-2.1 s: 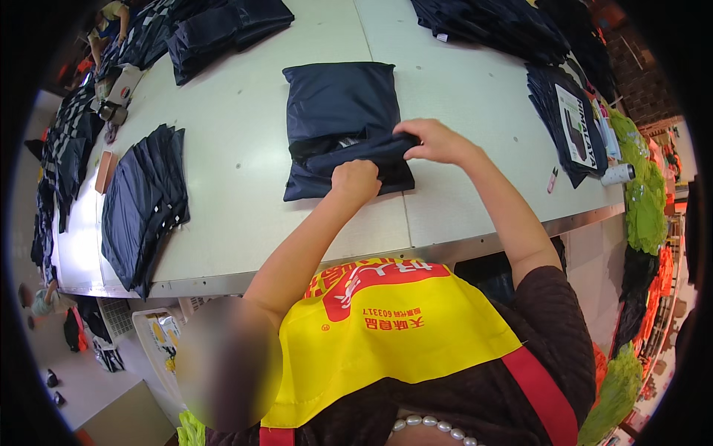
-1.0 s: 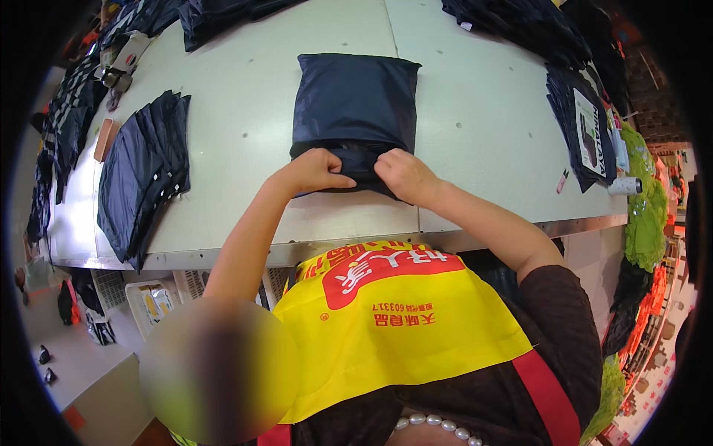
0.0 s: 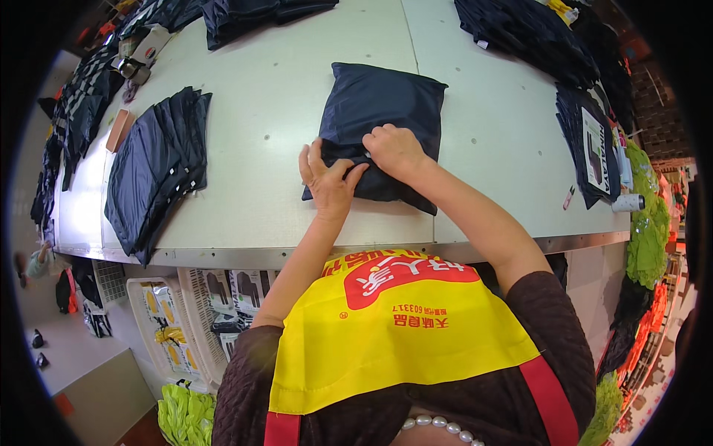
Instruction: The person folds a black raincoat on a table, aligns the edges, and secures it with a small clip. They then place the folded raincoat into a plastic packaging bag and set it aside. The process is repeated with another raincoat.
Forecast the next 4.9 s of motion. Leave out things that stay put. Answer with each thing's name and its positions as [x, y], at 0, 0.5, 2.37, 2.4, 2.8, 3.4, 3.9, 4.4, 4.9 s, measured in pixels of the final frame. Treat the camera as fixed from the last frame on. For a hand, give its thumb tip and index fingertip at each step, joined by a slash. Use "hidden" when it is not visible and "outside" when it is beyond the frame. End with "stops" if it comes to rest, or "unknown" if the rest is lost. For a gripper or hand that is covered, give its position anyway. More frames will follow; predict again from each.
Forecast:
navy Himalaya raincoat package: [378, 134] [376, 134] [386, 144] [387, 144] [376, 142] [377, 153] [364, 181] [357, 180] [227, 378]
left hand: [364, 166]/[350, 166] [364, 167]/[353, 163] [389, 181]/[383, 183] [389, 181]/[383, 183] [327, 174]/[321, 167] [367, 171]/[352, 158] [416, 188]/[397, 156] [318, 239]/[289, 233] [230, 394]/[237, 391]
right hand: [376, 147]/[376, 144] [360, 137]/[362, 136] [452, 162]/[455, 167] [451, 162]/[455, 166] [375, 173]/[380, 174] [436, 197]/[431, 168] [440, 159]/[447, 133] [422, 194]/[421, 171] [250, 357]/[235, 335]

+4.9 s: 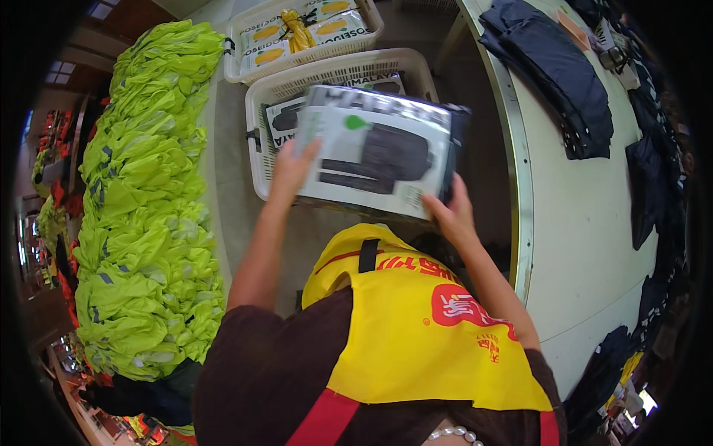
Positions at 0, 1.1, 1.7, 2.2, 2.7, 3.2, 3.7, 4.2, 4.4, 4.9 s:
navy Himalaya raincoat package: [377, 154] [459, 268] stops
dark navy hooded raincoat: hidden [399, 424] [395, 443] outside outside [473, 375] [487, 380] [503, 416] [496, 380] [526, 370]
left hand: [319, 143]/[310, 146] [420, 237]/[426, 229] [489, 396]/[505, 399] [486, 396]/[503, 399] [440, 417]/[473, 425] [495, 370]/[509, 354] [540, 306]/[535, 301] [482, 369]/[498, 350] [519, 344]/[520, 354] [594, 372]/[594, 356]
right hand: [425, 198]/[441, 173] [400, 332]/[402, 331] [364, 401]/[361, 404] [377, 435]/[375, 434] outside outside [507, 424]/[513, 408] [453, 392]/[493, 404] [454, 403]/[478, 394] [528, 421]/[538, 413]

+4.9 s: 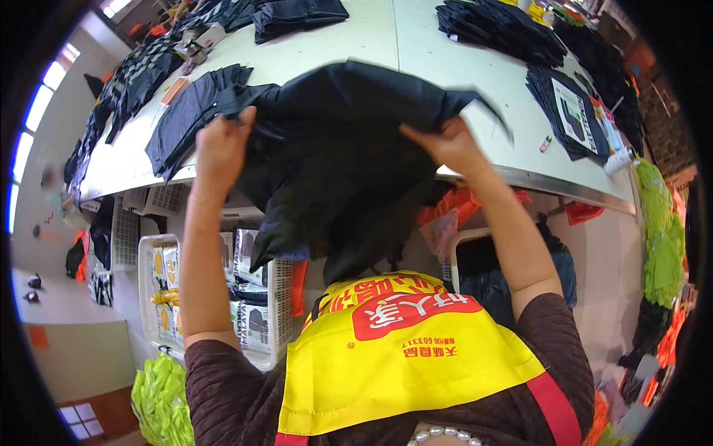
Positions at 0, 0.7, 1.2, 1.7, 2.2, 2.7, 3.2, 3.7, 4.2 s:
dark navy hooded raincoat: [340, 162] [422, 219] [428, 46] [364, 104] [363, 97] [380, 88] [388, 49] [357, 29] [349, 65]
left hand: [239, 110]/[239, 115] [271, 261]/[269, 233] [168, 86]/[134, 73] [323, 93]/[320, 82] [334, 106]/[324, 87] [386, 85]/[385, 83] [398, 89]/[388, 71] [358, 104]/[364, 103] [347, 91]/[349, 92]
right hand: [401, 136]/[391, 122] [510, 255]/[500, 237] [588, 50]/[606, 38] [439, 112]/[454, 96] [447, 121]/[458, 108] [448, 64]/[448, 50] outside/[412, 4] [386, 109]/[383, 98] [347, 121]/[352, 126]

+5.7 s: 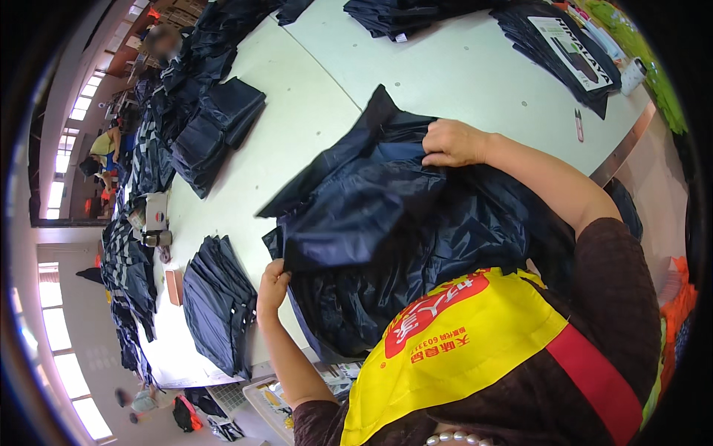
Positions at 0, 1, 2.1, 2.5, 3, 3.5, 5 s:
dark navy hooded raincoat: [396, 229] [392, 227] [399, 231] [384, 231] [382, 222] [388, 220] [376, 235]
left hand: [286, 273]/[287, 270] [378, 256]/[368, 255] [427, 272]/[414, 250] [426, 276]/[423, 265] [311, 244]/[288, 244] [291, 251]/[276, 256] [266, 233]/[268, 232]
right hand: [428, 163]/[438, 152] [405, 256]/[408, 255] [451, 168]/[451, 161] [437, 161]/[434, 149] [397, 244]/[381, 217] [396, 257]/[378, 230] [437, 116]/[449, 120]

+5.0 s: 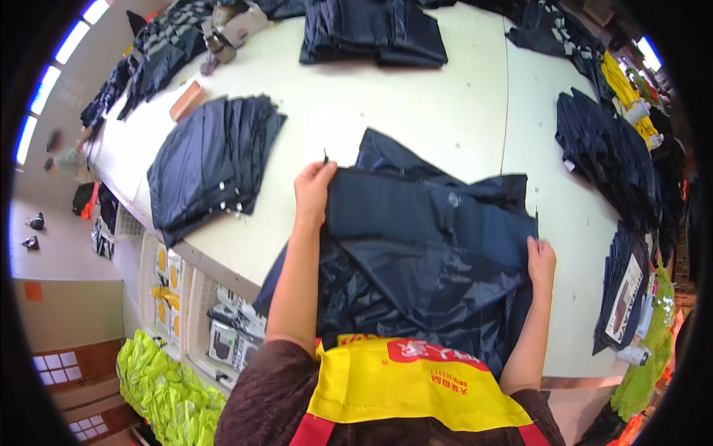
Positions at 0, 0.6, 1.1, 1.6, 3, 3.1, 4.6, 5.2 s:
dark navy hooded raincoat: [412, 268] [428, 259] [448, 274] [440, 271] [431, 269] [433, 269] [436, 279] [433, 271]
left hand: [334, 165]/[333, 163] [475, 302]/[493, 279] [466, 291]/[482, 265] [455, 273]/[458, 253] [376, 223]/[371, 207] [383, 229]/[384, 210] [414, 280]/[414, 260] [427, 272]/[428, 262]
right hand: [532, 241]/[532, 250] [560, 292]/[571, 290] [506, 269]/[507, 278] [458, 265]/[467, 236] [433, 247]/[445, 219] [434, 247]/[445, 220] [452, 282]/[456, 270] [437, 271]/[442, 254]

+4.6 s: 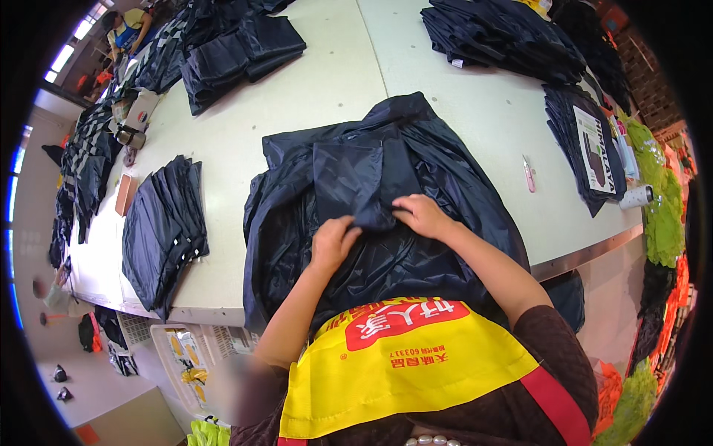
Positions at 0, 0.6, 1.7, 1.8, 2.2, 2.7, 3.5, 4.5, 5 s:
dark navy hooded raincoat: [381, 223] [375, 217] [373, 202] [373, 200] [375, 197] [373, 198] [375, 201] [355, 200] [354, 204]
left hand: [361, 234]/[352, 217] [369, 220]/[365, 212] [374, 208]/[369, 200] [372, 205]/[368, 199] [377, 198]/[375, 191] [371, 186]/[371, 175] [366, 167]/[364, 156] [363, 155]/[360, 142] [365, 143]/[363, 136]
right hand: [398, 218]/[396, 206] [379, 216]/[372, 198] [382, 207]/[378, 194] [381, 205]/[379, 191] [377, 197]/[379, 188] [377, 188]/[376, 180] [379, 169]/[378, 161] [342, 130]/[342, 129] [326, 126]/[326, 121]

